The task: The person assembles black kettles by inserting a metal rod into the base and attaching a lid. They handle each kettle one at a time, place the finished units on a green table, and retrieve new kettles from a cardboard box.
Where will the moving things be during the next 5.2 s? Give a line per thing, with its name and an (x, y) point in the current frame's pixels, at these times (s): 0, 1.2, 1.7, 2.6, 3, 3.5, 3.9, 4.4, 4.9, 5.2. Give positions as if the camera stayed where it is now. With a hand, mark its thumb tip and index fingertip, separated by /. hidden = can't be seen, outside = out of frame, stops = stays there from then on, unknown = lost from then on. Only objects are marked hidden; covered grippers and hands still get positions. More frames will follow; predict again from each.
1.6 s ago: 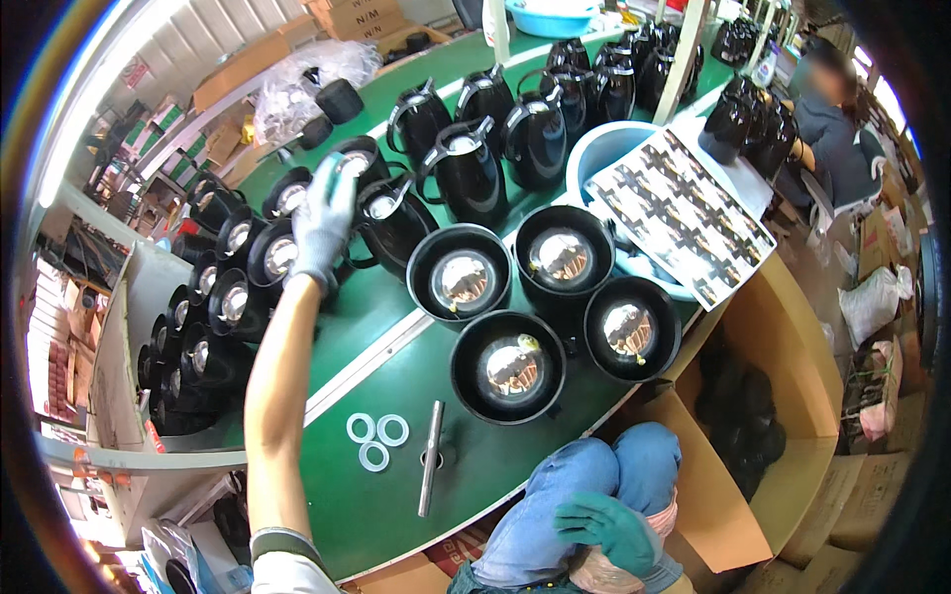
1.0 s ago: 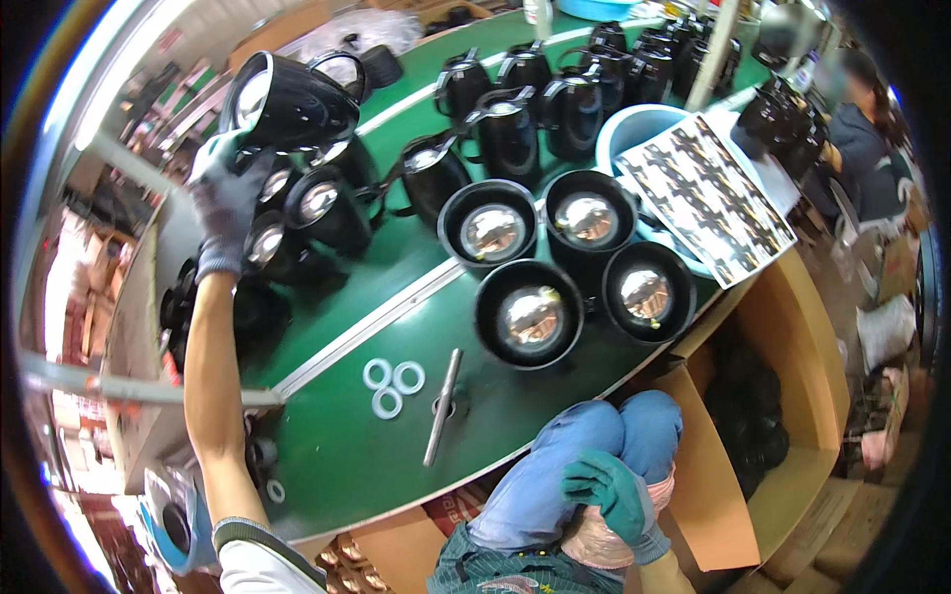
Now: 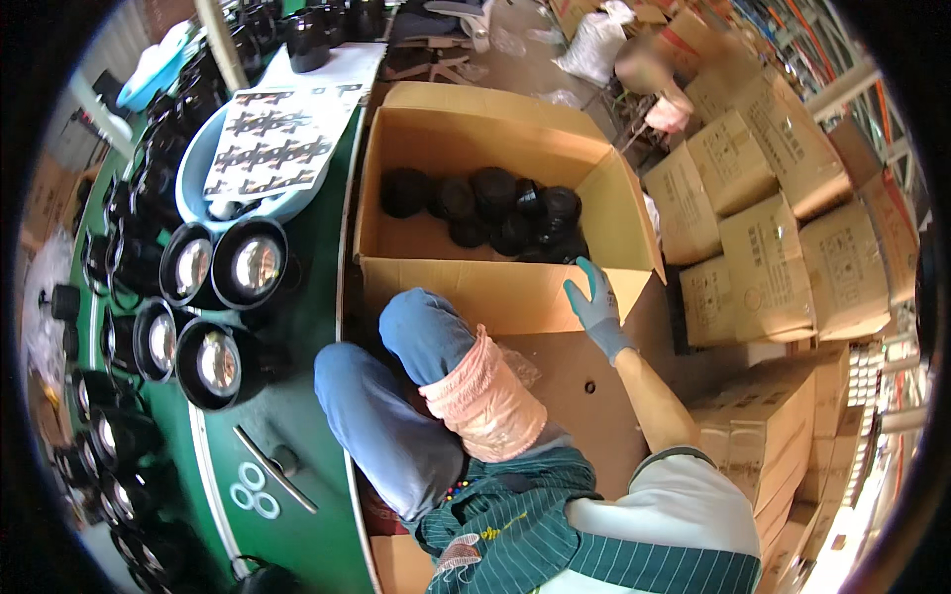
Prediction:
stack of black round lids: (513, 235) (510, 231) (465, 222) (386, 240) (371, 240) (313, 413) (293, 441) (324, 458) (291, 450) (291, 450)
stack of black round lids: (404, 192) (404, 192) (404, 192) (398, 188) (418, 185) (448, 180) (305, 425) (301, 439) (271, 443) (271, 447)
left hand: outside (392, 326)/(388, 303) (421, 293)/(372, 252) (396, 272)/(371, 273) (411, 277)/(373, 250) (365, 432)/(286, 401) (343, 455)/(321, 439) (356, 453)/(320, 466) (349, 466)/(286, 484) (159, 468)/(128, 464)
right hand: (563, 285)/(577, 259) (508, 260)/(507, 218) (495, 221)/(479, 194) (410, 190)/(393, 188) (408, 160)/(391, 170) (483, 167)/(471, 163) (342, 364)/(323, 359) (323, 396)/(321, 392) (297, 412)/(297, 386) (313, 419)/(314, 389)

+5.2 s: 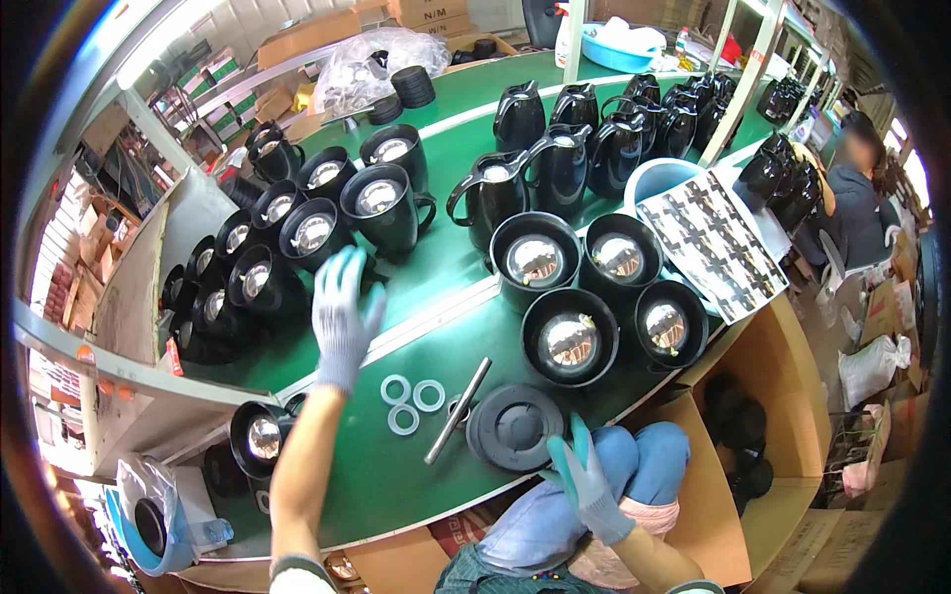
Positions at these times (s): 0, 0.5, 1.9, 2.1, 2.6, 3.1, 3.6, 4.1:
black kettle: (383, 206) (395, 240) (423, 517) (431, 531) (481, 532) (506, 550) (504, 555) (527, 556)
black round lid: hidden hidden (526, 472) (488, 573) (591, 592) outside (600, 563) (627, 570)
left hand: (378, 293)/(360, 252) (362, 291)/(361, 263) (448, 543)/(436, 497) (457, 546)/(447, 496) (481, 570)/(503, 520) (460, 538)/(467, 505) (454, 549)/(449, 519) (469, 544)/(472, 522)
right hand: (557, 448)/(567, 424) (580, 496)/(617, 407) (498, 488)/(560, 426) outside/(500, 534) outside/(592, 558) outside/(643, 551) outside/(644, 520) (620, 576)/(634, 517)

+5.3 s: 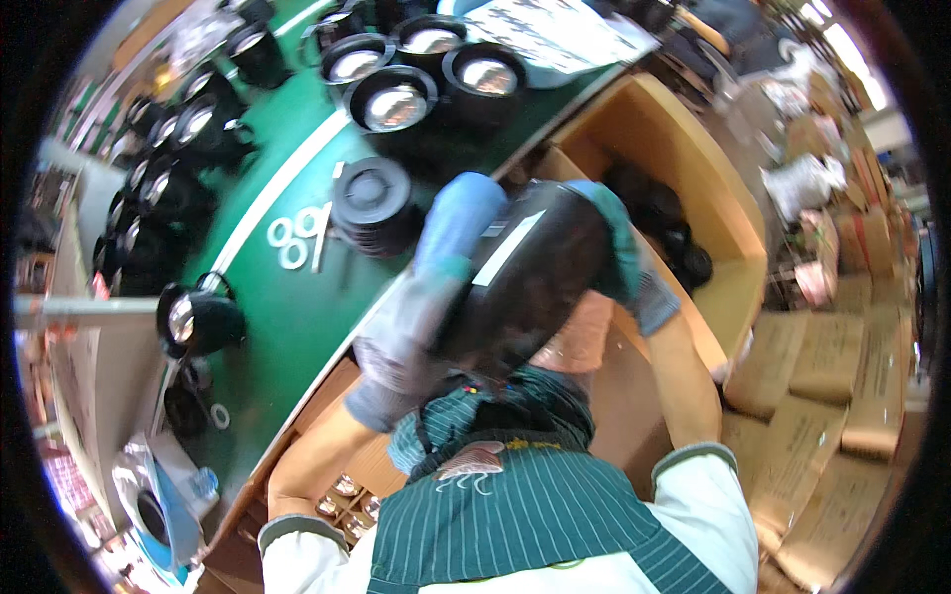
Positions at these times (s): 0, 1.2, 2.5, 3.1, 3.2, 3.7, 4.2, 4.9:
black kettle: (520, 282) (489, 346) (489, 346) (496, 358) (494, 360) (400, 208) (282, 69) (297, 75)
black kettle: (257, 55) (257, 55) (257, 55) (257, 55) (257, 55) (257, 55) (257, 55) (249, 8)
black round lid: (594, 230) (516, 303) (497, 307) (500, 307) (496, 308) (477, 122) hidden hidden
metal T-handle socket wrench: (327, 220) (521, 277) (523, 289) (274, 278) (272, 267) (287, 255) stops
left hand: (463, 331)/(460, 270) (491, 343)/(499, 272) (581, 238)/(574, 235) (283, 302)/(294, 309) (287, 291)/(292, 300) (376, 328)/(282, 277) (283, 80)/(264, 63) (231, 29)/(230, 16)
right hand: (604, 217)/(580, 191) (546, 184)/(502, 180) (465, 434)/(471, 397) (510, 380)/(515, 295) (511, 381)/(511, 310) (519, 169)/(488, 150) (515, 157)/(478, 175) (525, 137)/(522, 165)

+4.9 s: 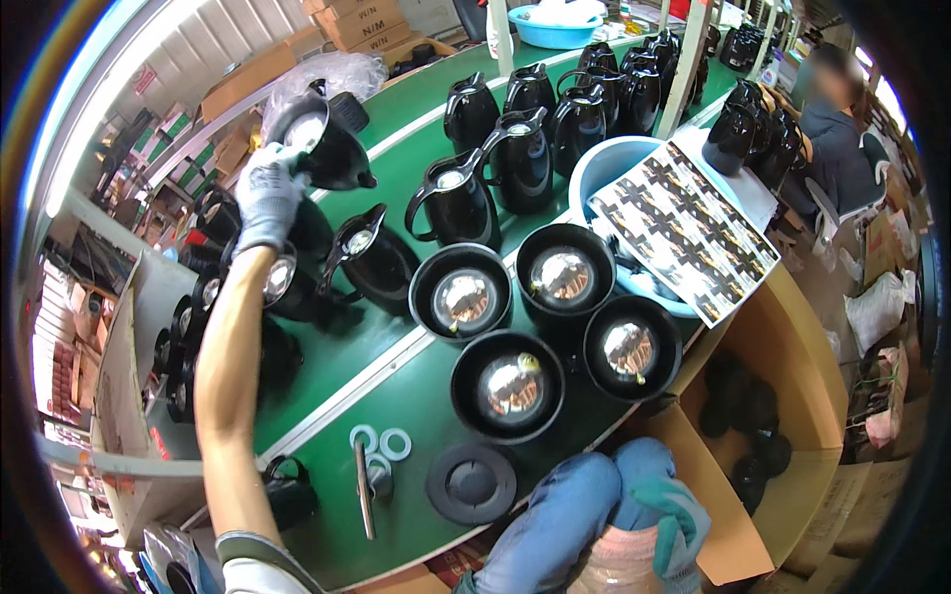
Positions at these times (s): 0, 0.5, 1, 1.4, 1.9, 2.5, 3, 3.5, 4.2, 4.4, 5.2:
black kettle: (321, 146) (376, 541) (449, 541) (423, 531) (428, 529) (441, 541) (490, 547) (513, 553) (536, 552) (510, 550) (568, 548)
black round lid: hidden hidden (463, 501) (463, 501) (466, 535) outside outside outside outside outside outside
left hand: (298, 176)/(296, 156) outside/(304, 586) (413, 589)/(378, 546) (395, 551)/(407, 524) (423, 556)/(431, 528) (429, 559)/(461, 538) (446, 550)/(465, 532) (458, 590)/(456, 563) (486, 593)/(505, 582) (477, 571)/(487, 547) outside/(514, 579)
right hand: (650, 511)/(637, 495) outside outside (453, 593)/(463, 556) (463, 569)/(490, 507) outside/(538, 589) outside/(593, 590) outside/(597, 543) outside/(635, 558) outside (690, 572)/(673, 529)

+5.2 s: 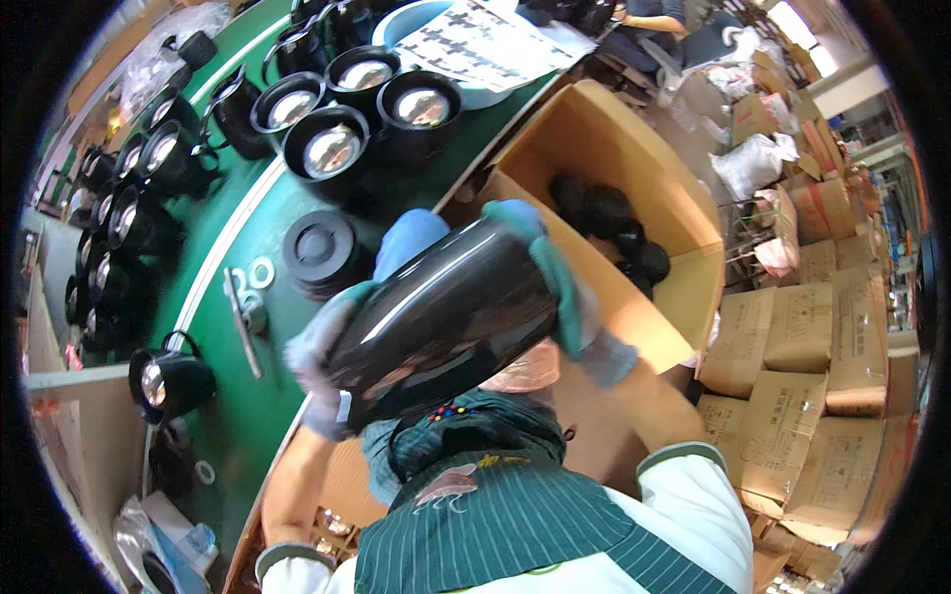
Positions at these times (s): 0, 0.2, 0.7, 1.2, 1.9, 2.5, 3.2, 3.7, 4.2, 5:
black kettle: (438, 321) (497, 313) (461, 390) (461, 390) (461, 390) (466, 399) (280, 309) (196, 40) (253, 51) (253, 51)
black kettle: (169, 111) (169, 111) (169, 111) (169, 111) (169, 111) (169, 111) (169, 111) (181, 111) (191, 111) (183, 161)
black round lid: (535, 267) (532, 257) (478, 330) (478, 330) (453, 342) (461, 352) (325, 210) hidden hidden hidden
metal T-handle socket wrench: (245, 319) (245, 319) (226, 289) (476, 309) (474, 333) (224, 317) (237, 331) stops
left hand: (383, 332)/(361, 290) (413, 381)/(407, 328) (246, 321)/(222, 303) (468, 365)/(453, 301) (551, 268)/(540, 283) (230, 348)/(255, 342) (290, 381)/(183, 349) (203, 62)/(186, 39) (207, 63)/(200, 65) (119, 207)/(115, 166)
right hand: (543, 247)/(506, 221) (538, 268)/(515, 226) (529, 297)/(500, 257) (492, 234)/(452, 225) (424, 475)/(430, 440) (476, 422)/(473, 335) (374, 225)/(340, 218) (423, 226)/(370, 237) (493, 184)/(428, 199) (264, 199)/(218, 105)

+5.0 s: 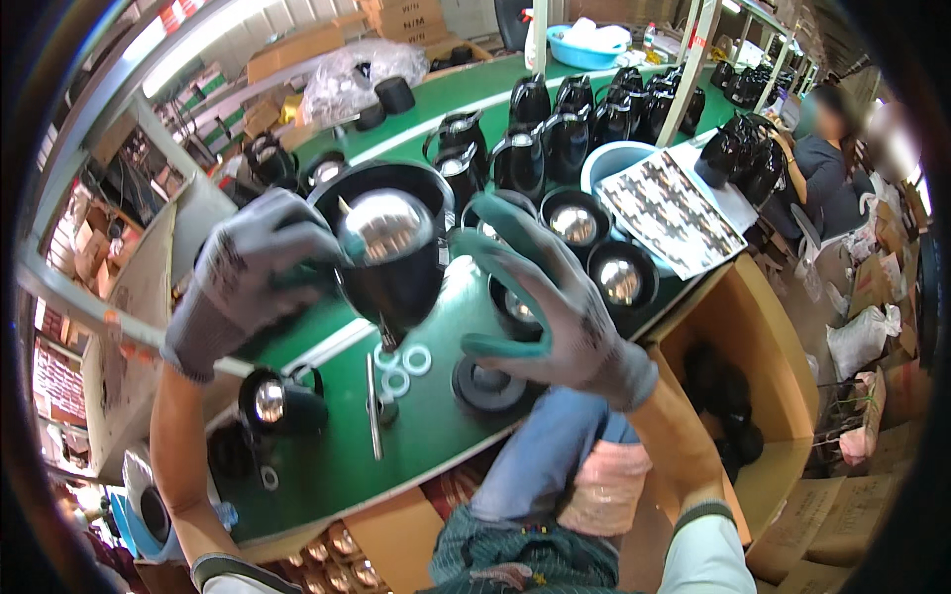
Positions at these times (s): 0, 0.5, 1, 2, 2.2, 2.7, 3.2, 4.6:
black kettle: (386, 245) (454, 473) (423, 468) (471, 493) (476, 477) (474, 473) (487, 476) (549, 513)
black round lid: (490, 379) (490, 379) (491, 375) (554, 499) (573, 498) (574, 497) (581, 499) (610, 541)
left hand: (319, 285)/(328, 245) (399, 491)/(384, 449) (417, 483)/(428, 466) (470, 489)/(498, 470) (423, 456)/(448, 463) (414, 449)/(438, 454) (444, 470)/(458, 460) (500, 430)/(504, 406)
right hand: (491, 363)/(479, 264) (501, 525)/(519, 484) (480, 417)/(511, 365) (556, 562)/(548, 499) (560, 561)/(597, 453) (566, 558)/(586, 454) (575, 560)/(584, 444) (557, 567)/(600, 516)

